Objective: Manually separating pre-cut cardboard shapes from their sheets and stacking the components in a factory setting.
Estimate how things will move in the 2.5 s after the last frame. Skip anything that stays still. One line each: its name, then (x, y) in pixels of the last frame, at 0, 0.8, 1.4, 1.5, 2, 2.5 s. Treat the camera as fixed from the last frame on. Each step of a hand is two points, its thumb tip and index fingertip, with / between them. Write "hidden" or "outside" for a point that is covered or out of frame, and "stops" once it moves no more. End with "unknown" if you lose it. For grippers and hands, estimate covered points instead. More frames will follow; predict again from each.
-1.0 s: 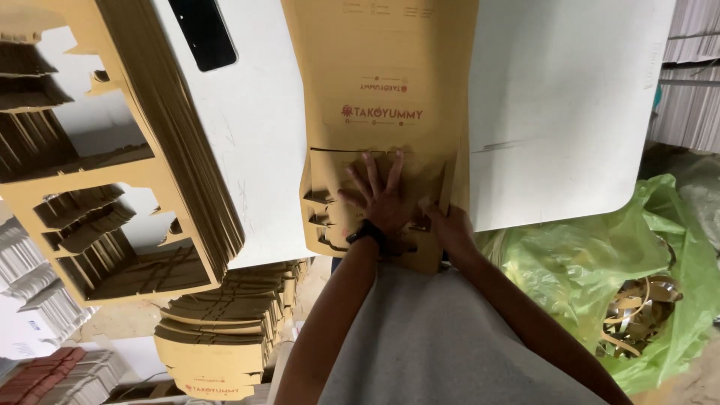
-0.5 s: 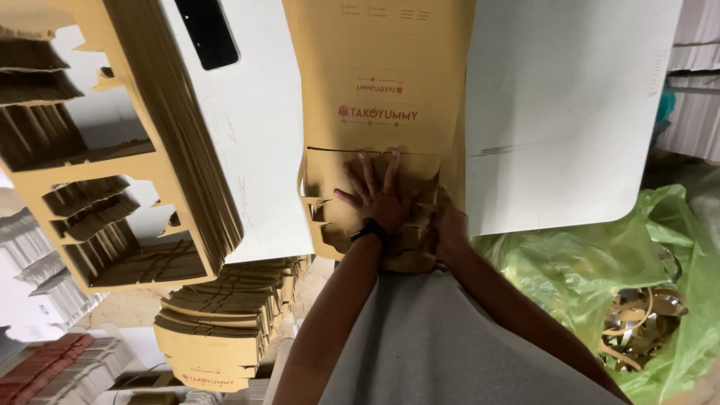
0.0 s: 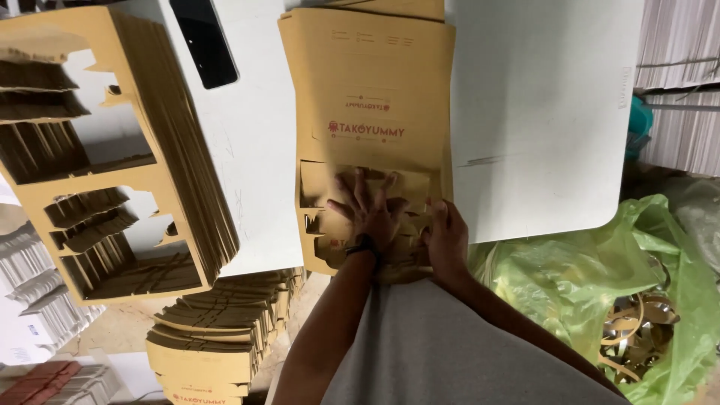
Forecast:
left hand: (405, 204)/(394, 174) (427, 187)/(361, 139) (417, 175)/(357, 135) (401, 176)/(356, 140) (318, 245)/(285, 227) (324, 248)/(308, 237)
right hand: (441, 197)/(424, 200) (412, 151)/(427, 167) (419, 150)/(428, 172) (418, 146)/(434, 168) (419, 231)/(444, 225) (416, 240)/(434, 237)

